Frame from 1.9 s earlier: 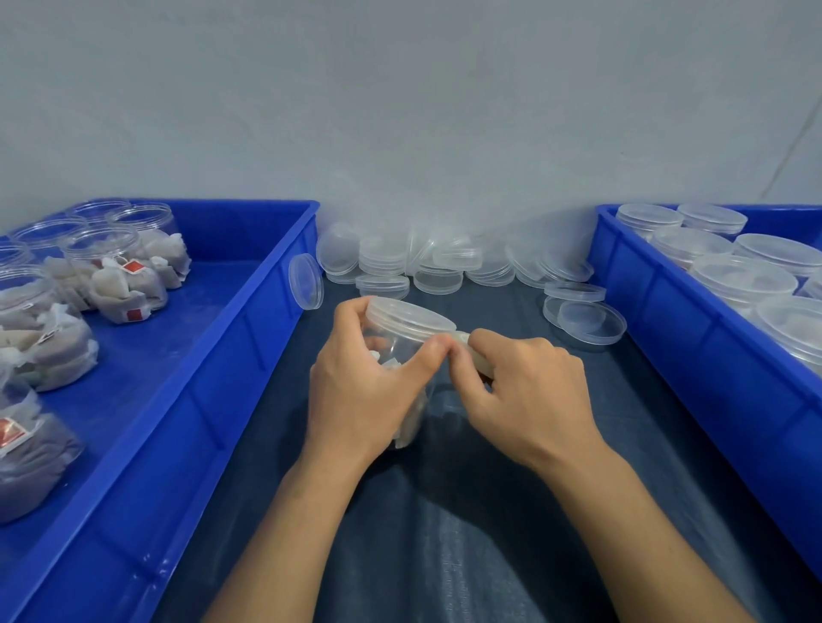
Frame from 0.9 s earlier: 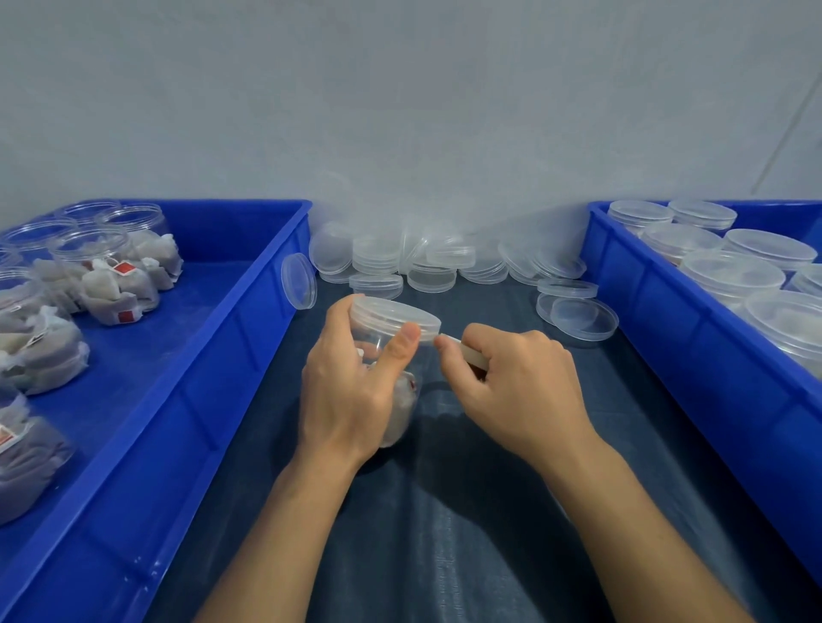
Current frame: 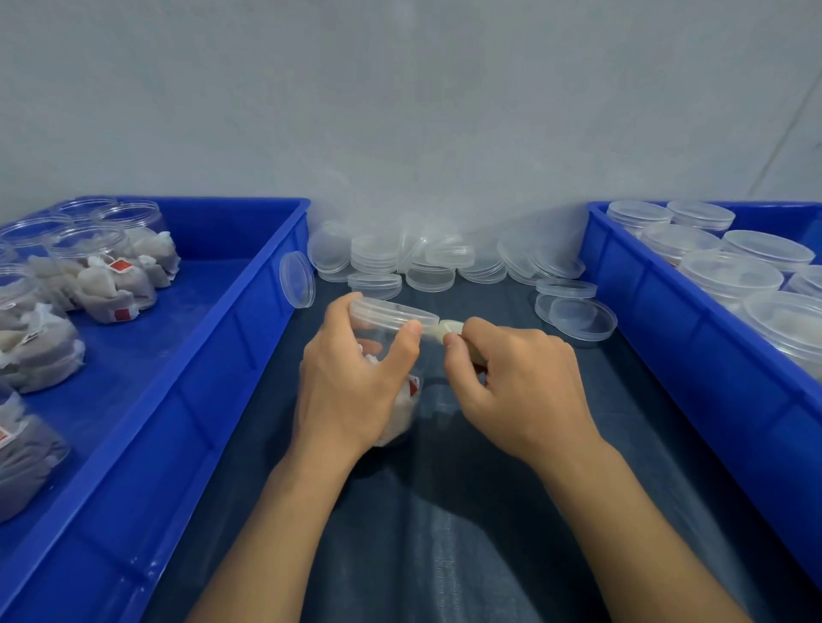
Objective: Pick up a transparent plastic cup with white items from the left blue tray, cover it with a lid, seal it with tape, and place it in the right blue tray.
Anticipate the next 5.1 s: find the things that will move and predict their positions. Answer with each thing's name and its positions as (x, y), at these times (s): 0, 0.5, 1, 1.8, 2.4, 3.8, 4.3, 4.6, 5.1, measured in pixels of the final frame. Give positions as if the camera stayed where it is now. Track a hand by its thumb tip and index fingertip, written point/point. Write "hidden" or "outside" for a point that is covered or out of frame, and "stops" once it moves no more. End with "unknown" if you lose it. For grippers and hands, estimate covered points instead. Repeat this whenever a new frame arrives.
roll of clear tape: (473, 347) (478, 351) (482, 357) (482, 358) (483, 361) (480, 360) (472, 354) (476, 353) (479, 358)
left hand: (413, 324)/(373, 295) (410, 327)/(381, 300) (432, 331)/(386, 305) (399, 307)/(390, 309) (428, 330)/(392, 310) (425, 331)/(376, 296) (408, 320)/(375, 299) (400, 315)/(384, 305) (402, 316)/(389, 310)

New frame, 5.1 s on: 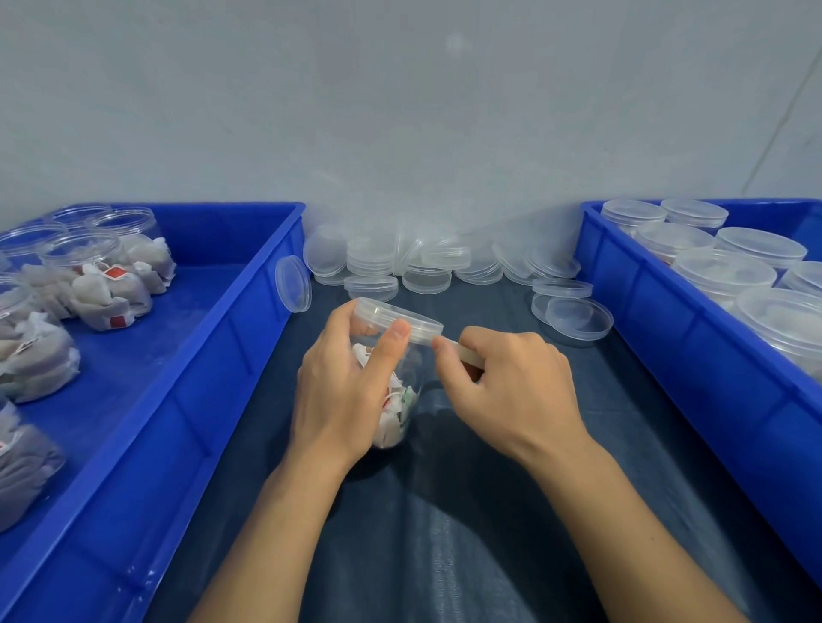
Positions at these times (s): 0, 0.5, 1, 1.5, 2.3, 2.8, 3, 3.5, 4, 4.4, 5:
clear lidded plastic cup with white sachets: (383, 374) (387, 372) (375, 367) (387, 373) (384, 381) (392, 383) (392, 383) (374, 372) (381, 362) (388, 373) (369, 359)
roll of clear tape: (475, 360) (477, 364) (465, 355) (477, 356) (470, 353) (480, 356) (480, 356) (460, 353) (467, 364) (471, 366) (456, 373)
left hand: (397, 319)/(384, 313) (430, 339)/(382, 307) (386, 317)/(369, 297) (391, 319)/(376, 302) (387, 314)/(386, 312) (371, 310)/(394, 320) (416, 333)/(395, 321) (377, 319)/(377, 317) (398, 330)/(363, 293) (395, 337)/(373, 303) (390, 324)/(344, 291)
right hand: (440, 341)/(490, 378) (444, 348)/(494, 383) (438, 342)/(483, 379) (441, 339)/(493, 380) (442, 343)/(487, 380) (448, 345)/(498, 378) (445, 346)/(496, 379) (434, 344)/(445, 337) (452, 359)/(419, 312) (456, 360)/(422, 317) (441, 360)/(403, 311)

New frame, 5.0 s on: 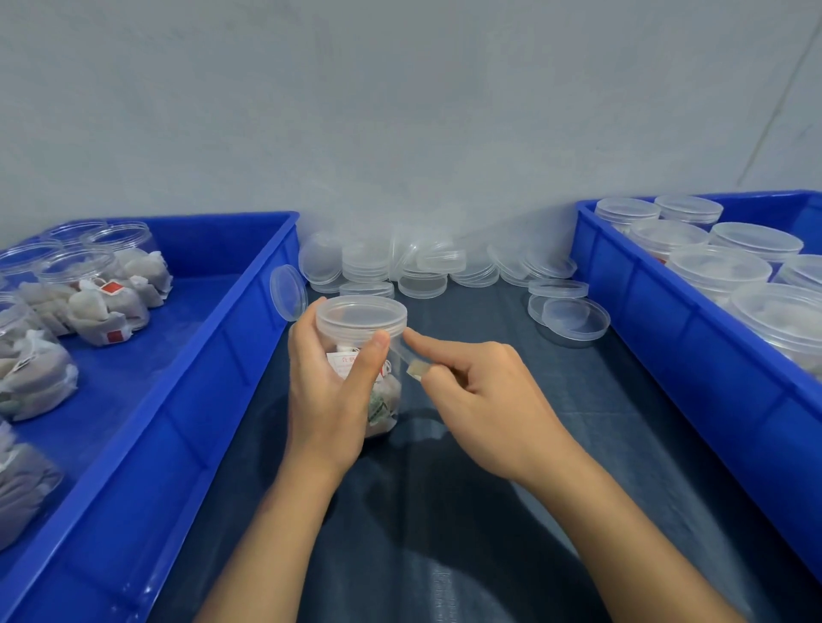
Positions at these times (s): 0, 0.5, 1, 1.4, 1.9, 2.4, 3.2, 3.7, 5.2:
clear lidded plastic cup with white sachets: (362, 367) (372, 378) (384, 386) (382, 388) (375, 379) (381, 385) (377, 384) (385, 389) (374, 389)
roll of clear tape: (448, 379) (471, 363) (475, 368) (470, 371) (463, 358) (468, 363) stops
left hand: (381, 331)/(336, 300) (397, 340)/(350, 303) (399, 344)/(366, 301) (410, 345)/(361, 303) (389, 327)/(335, 286) (371, 328)/(351, 291) (391, 328)/(361, 306) (394, 328)/(372, 311) (390, 342)/(366, 326)
right hand: (433, 366)/(392, 318) (435, 348)/(431, 343) (441, 350)/(430, 336) (433, 349)/(426, 346) (435, 347)/(437, 327) (430, 347)/(441, 332) (444, 349)/(443, 348) (440, 355)/(439, 335) (432, 352)/(442, 352)

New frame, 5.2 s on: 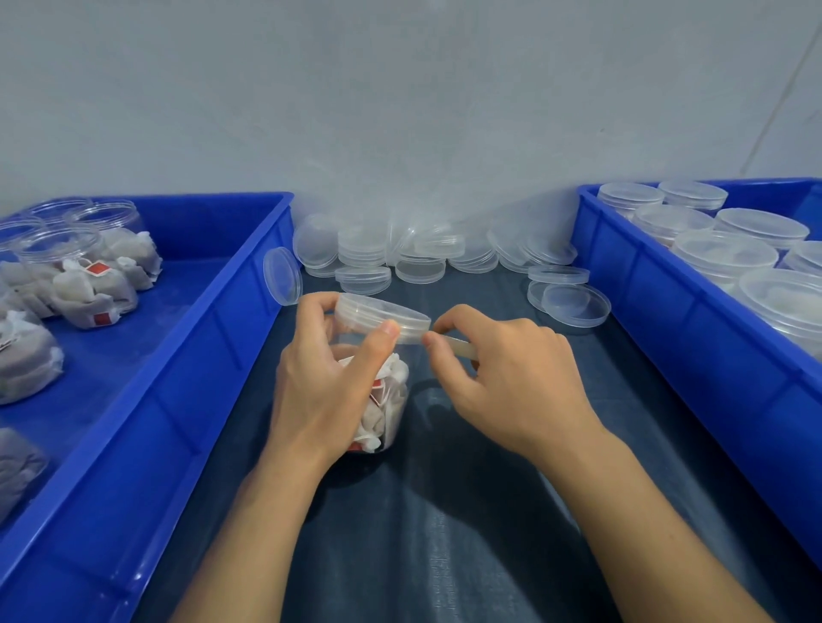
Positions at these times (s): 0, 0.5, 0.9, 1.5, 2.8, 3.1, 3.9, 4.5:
clear lidded plastic cup with white sachets: (372, 374) (374, 378) (381, 382) (382, 369) (365, 364) (379, 371) (389, 380) (382, 379)
roll of clear tape: (471, 353) (469, 354) (473, 351) (473, 353) (474, 353) (488, 352) (493, 346) (478, 351)
left hand: (389, 325)/(364, 309) (374, 319)/(361, 318) (370, 324)/(367, 323) (400, 337)/(360, 304) (393, 323)/(338, 302) (393, 324)/(354, 311) (383, 309)/(373, 324) (373, 313)/(362, 292)
right hand: (432, 335)/(442, 337) (441, 336)/(440, 337) (431, 338)/(437, 341) (439, 339)/(404, 320) (444, 340)/(427, 342) (448, 332)/(440, 336) (452, 308)/(476, 339) (440, 330)/(466, 370)

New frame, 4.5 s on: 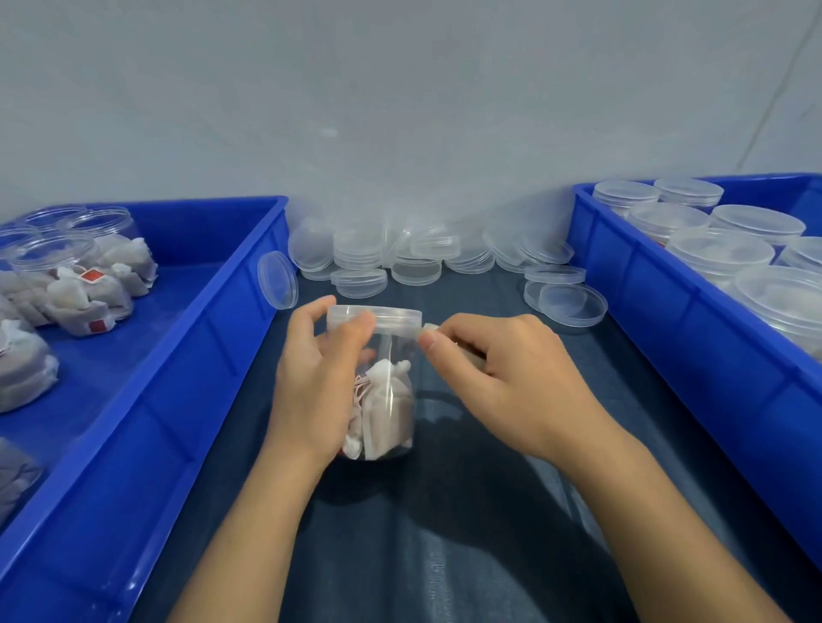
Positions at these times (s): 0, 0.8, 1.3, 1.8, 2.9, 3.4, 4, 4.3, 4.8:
clear lidded plastic cup with white sachets: (375, 383) (384, 414) (387, 418) (386, 421) (387, 416) (388, 412) (389, 413) (384, 407) (378, 403)
roll of clear tape: (471, 353) (495, 365) (509, 374) (511, 381) (497, 373) (509, 341) (490, 354) (482, 331) (485, 320)
left hand: (364, 317)/(354, 296) (386, 338)/(408, 348) (385, 341)/(401, 361) (383, 341)/(399, 364) (399, 346)/(392, 351) (398, 326)/(389, 339) (380, 343)/(386, 344) (402, 333)/(375, 331) (355, 326)/(361, 330)
right hand: (432, 334)/(459, 373) (443, 320)/(469, 332) (475, 310)/(492, 344) (441, 364)/(474, 358) (445, 341)/(476, 355) (481, 309)/(518, 331) (458, 344)/(487, 365) (464, 329)/(483, 346) (471, 319)/(501, 336)

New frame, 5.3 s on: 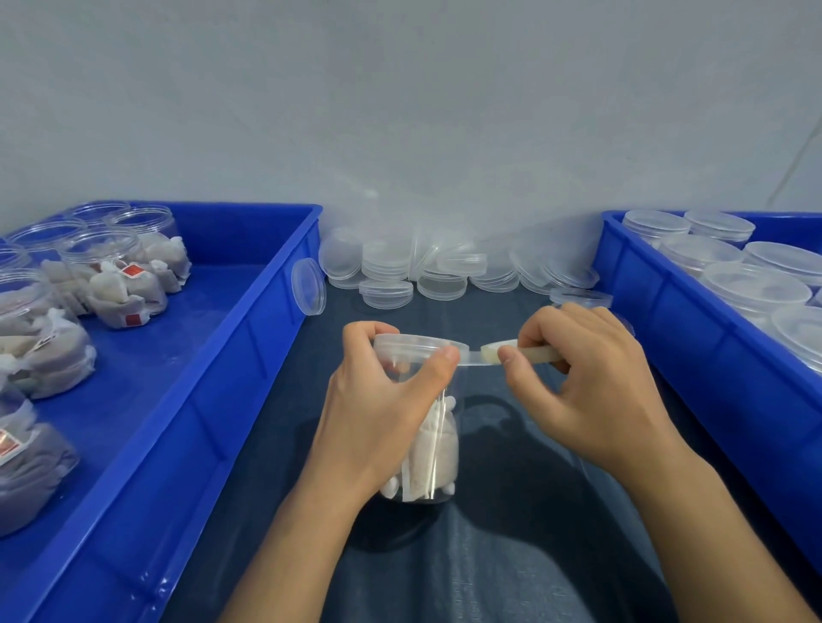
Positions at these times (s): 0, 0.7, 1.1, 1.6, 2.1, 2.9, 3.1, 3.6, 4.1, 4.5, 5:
clear lidded plastic cup with white sachets: (416, 419) (409, 417) (408, 414) (405, 405) (420, 410) (428, 409) (428, 384) (421, 378) (423, 384) (426, 395) (440, 414)
roll of clear tape: (527, 353) (512, 373) (517, 367) (503, 357) (520, 343) (478, 390) (472, 399) stops
left hand: (452, 352)/(405, 337) (448, 357)/(407, 332) (474, 366)/(400, 328) (473, 363)/(393, 323) (416, 330)/(422, 332) (414, 337)/(407, 321) (410, 324)/(387, 311) (417, 336)/(385, 318) (419, 336)/(383, 315) (431, 341)/(392, 315) (408, 332)/(403, 317)
right hand: (511, 345)/(534, 362) (489, 368)/(501, 389) (483, 359)/(506, 388) (469, 358)/(507, 381) (504, 323)/(537, 356) (459, 380)/(467, 387) (505, 317)/(489, 317) (441, 345)/(448, 330) (472, 334)/(468, 341) (472, 337)/(467, 350) (487, 327)/(471, 341)

